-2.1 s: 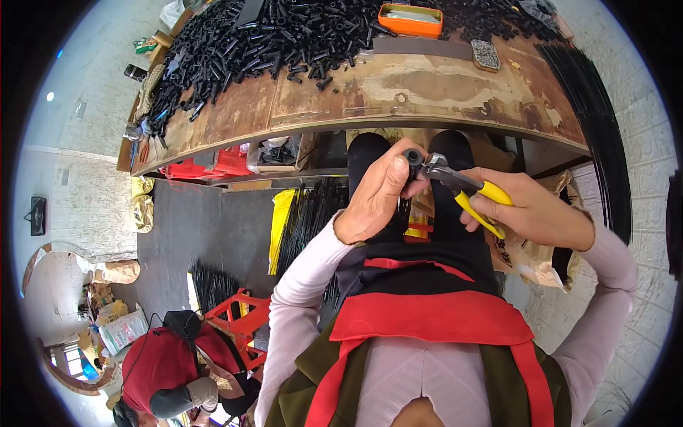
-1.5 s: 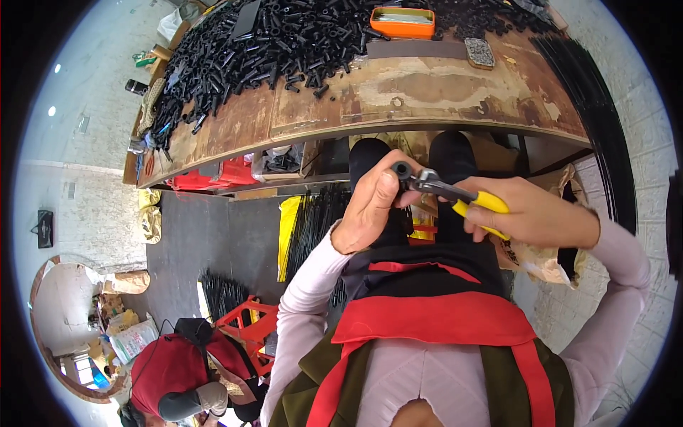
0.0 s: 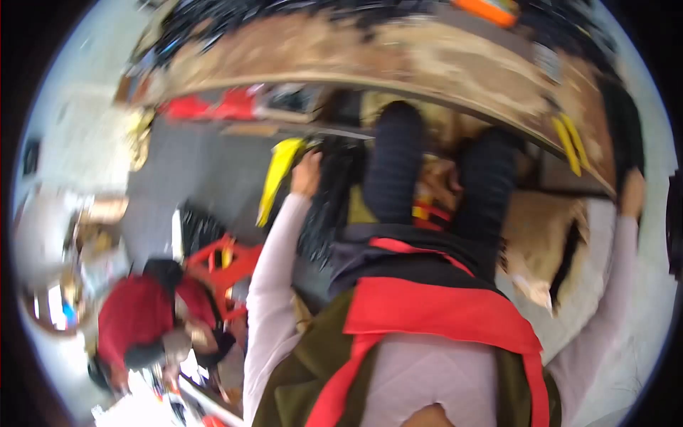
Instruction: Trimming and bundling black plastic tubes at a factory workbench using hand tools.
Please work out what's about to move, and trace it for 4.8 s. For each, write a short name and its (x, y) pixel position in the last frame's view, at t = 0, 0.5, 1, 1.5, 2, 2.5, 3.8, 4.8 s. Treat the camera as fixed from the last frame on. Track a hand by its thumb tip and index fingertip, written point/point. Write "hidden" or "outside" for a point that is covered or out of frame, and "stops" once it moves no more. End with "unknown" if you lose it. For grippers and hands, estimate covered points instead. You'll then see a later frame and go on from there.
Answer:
bundle of thin black ribs: hidden hidden hidden (621, 80) (576, 38) (615, 104) (433, 1) (547, 21)
left hand: (316, 158)/(312, 152) (326, 182)/(329, 172) (387, 180)/(394, 169) (615, 120)/(610, 122) (585, 42)/(589, 61) (619, 110)/(615, 126) (449, 33)/(462, 37) outside
right hand: (628, 173)/(629, 170) (643, 148)/(647, 148) unknown

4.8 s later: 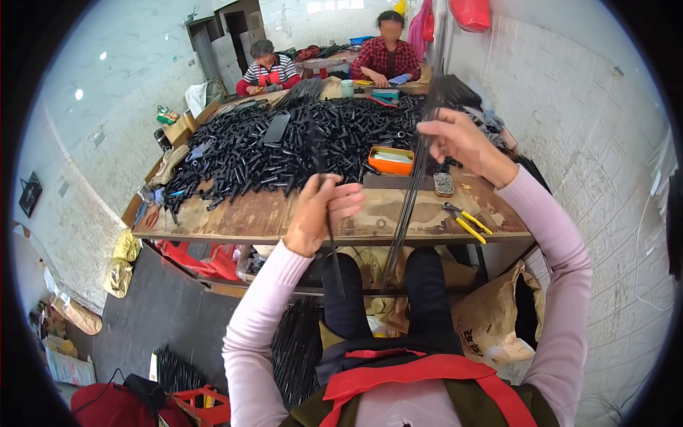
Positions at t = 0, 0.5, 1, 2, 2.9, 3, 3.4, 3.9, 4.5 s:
bundle of thin black ribs: (420, 160) (387, 176) (415, 208) (397, 226) (396, 198) (396, 200) (398, 191) (390, 187) (388, 183)
left hand: (332, 177)/(342, 177) (387, 201)/(399, 204) (406, 203)/(430, 214) (376, 198)/(399, 204) (396, 200)/(400, 191) (395, 205)/(401, 195) (399, 216)/(404, 204) (401, 216)/(408, 202) (404, 219)/(412, 192)
right hand: (420, 125)/(424, 129) (433, 97)/(428, 117) (421, 132)/(398, 132) (400, 272)/(393, 268) (388, 242)/(384, 232) (397, 234)/(391, 224) (402, 201)/(390, 195) (410, 178)/(404, 171) (398, 160)/(397, 160)

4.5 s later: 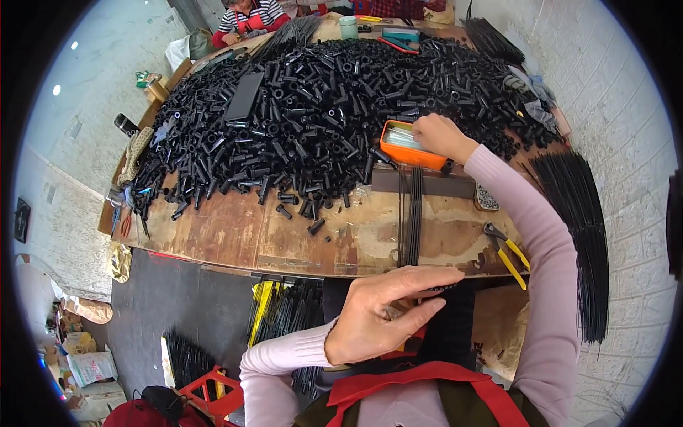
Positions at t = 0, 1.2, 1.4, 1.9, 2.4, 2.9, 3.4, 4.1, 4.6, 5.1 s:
bundle of thin black ribs: (411, 235) (413, 291) (411, 291) (411, 291) (409, 293) (407, 249) (412, 244) stops
thin silver wire: hidden (441, 251) (439, 253) (436, 258) (428, 256) (405, 228) (424, 300) (423, 311) stops
left hand: (429, 305)/(451, 266) (423, 259)/(432, 241) (422, 259)/(432, 239) (422, 261)/(431, 239) (422, 267)/(432, 242) (406, 285)/(422, 239) (404, 282)/(432, 241) (396, 264)/(434, 242) (393, 271)/(430, 242) (396, 272)/(429, 243)
right hand: (419, 137)/(418, 135) (480, 273)/(452, 255) (480, 271)/(454, 251) (474, 274)/(464, 256) (489, 267)/(471, 255) (480, 196)/(471, 185) (419, 138)/(419, 136) (440, 163)/(441, 162) (445, 182)/(434, 169) (445, 181)/(433, 168)

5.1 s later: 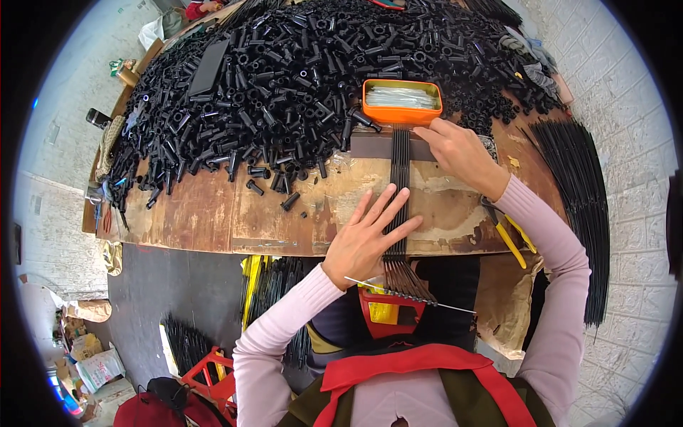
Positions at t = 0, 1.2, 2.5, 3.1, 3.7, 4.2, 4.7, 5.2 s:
bundle of thin black ribs: (398, 217) (397, 213) (399, 213) (401, 229) (391, 254) stops
thin silver wire: (410, 296) (414, 285) (428, 276) (416, 310) (385, 374) (382, 378) (382, 377) (388, 366)
left hand: (382, 248)/(418, 216) (380, 251)/(417, 215) (394, 263)/(420, 215) (381, 246)/(424, 221) (377, 254)/(413, 226) (375, 253)/(413, 226) (381, 253)/(413, 226) (375, 252)/(420, 226)
right hand: (435, 145)/(421, 130) (430, 141)/(419, 129) (404, 95)/(403, 91) (402, 95)/(402, 93) (436, 142)/(417, 130) (442, 145)/(421, 131) (434, 142)/(419, 131) (428, 136)/(416, 106)

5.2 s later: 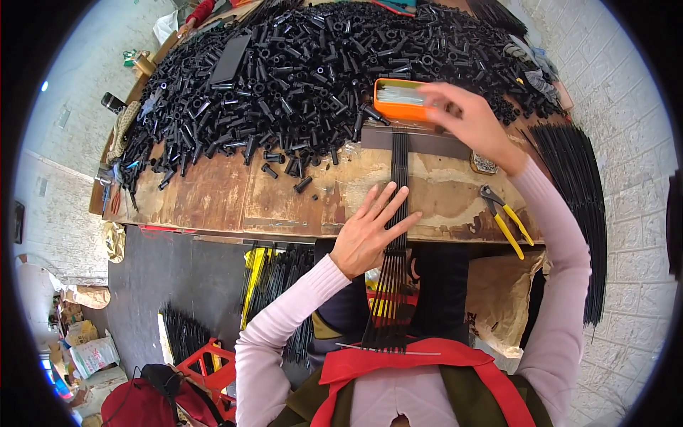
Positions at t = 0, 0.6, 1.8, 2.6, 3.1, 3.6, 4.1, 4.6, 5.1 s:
bundle of thin black ribs: (396, 241) (449, 197) (432, 268) (414, 261) (410, 252) (410, 258) (402, 267) (397, 351) (397, 358)
thin silver wire: (388, 350) hidden hidden hidden hidden hidden hidden (387, 288) (395, 292)
thin silver wire: (397, 130) hidden hidden hidden hidden hidden hidden (392, 279) (393, 286)
long black plastic tube sleeve: hidden hidden hidden hidden hidden (247, 178) (333, 167) (281, 364) (335, 286)
short black plastic tube hub: hidden hidden hidden hidden hidden hidden hidden (350, 345) (348, 264)
left hand: (380, 238)/(422, 214) (400, 165)/(403, 162) (429, 295)/(435, 269) (369, 288)/(374, 273) (253, 137)/(241, 134) (251, 186)/(253, 173) (349, 173)/(341, 163) (365, 370)/(375, 337) (349, 267)/(349, 264)
right hand: (432, 130)/(421, 103) (412, 241)/(402, 236) (447, 250)/(422, 259) (412, 241)/(406, 238) (408, 246)/(401, 246) (407, 242)/(400, 241) (407, 254)/(387, 256) (384, 320)/(379, 314) (383, 327)/(379, 321)

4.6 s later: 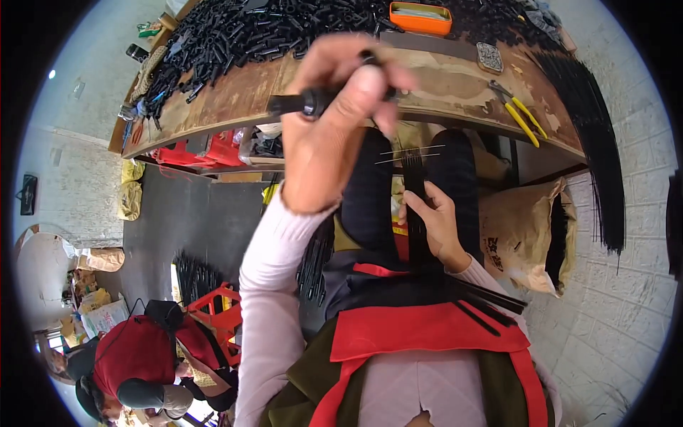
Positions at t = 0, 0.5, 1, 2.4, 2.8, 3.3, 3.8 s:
bundle of thin black ribs: (420, 235) (421, 241) (422, 243) (423, 245) (422, 245) (418, 248) (418, 249)
thin silver wire: (412, 149) (413, 155) (413, 157) (408, 162) stops
long black plastic tube sleeve: (301, 104) (355, 155) (348, 165) (354, 179) (356, 179) (364, 179) (365, 183)
short black plastic tube hub: (374, 66) (369, 131) (378, 152) (389, 157) (391, 156) (392, 161) (393, 163)
left hand: (390, 96)/(396, 74) (370, 132)/(369, 133) (371, 152)/(383, 150) (388, 173)/(387, 155) (388, 172)/(389, 154) (385, 173)/(400, 165) (385, 174)/(400, 164)

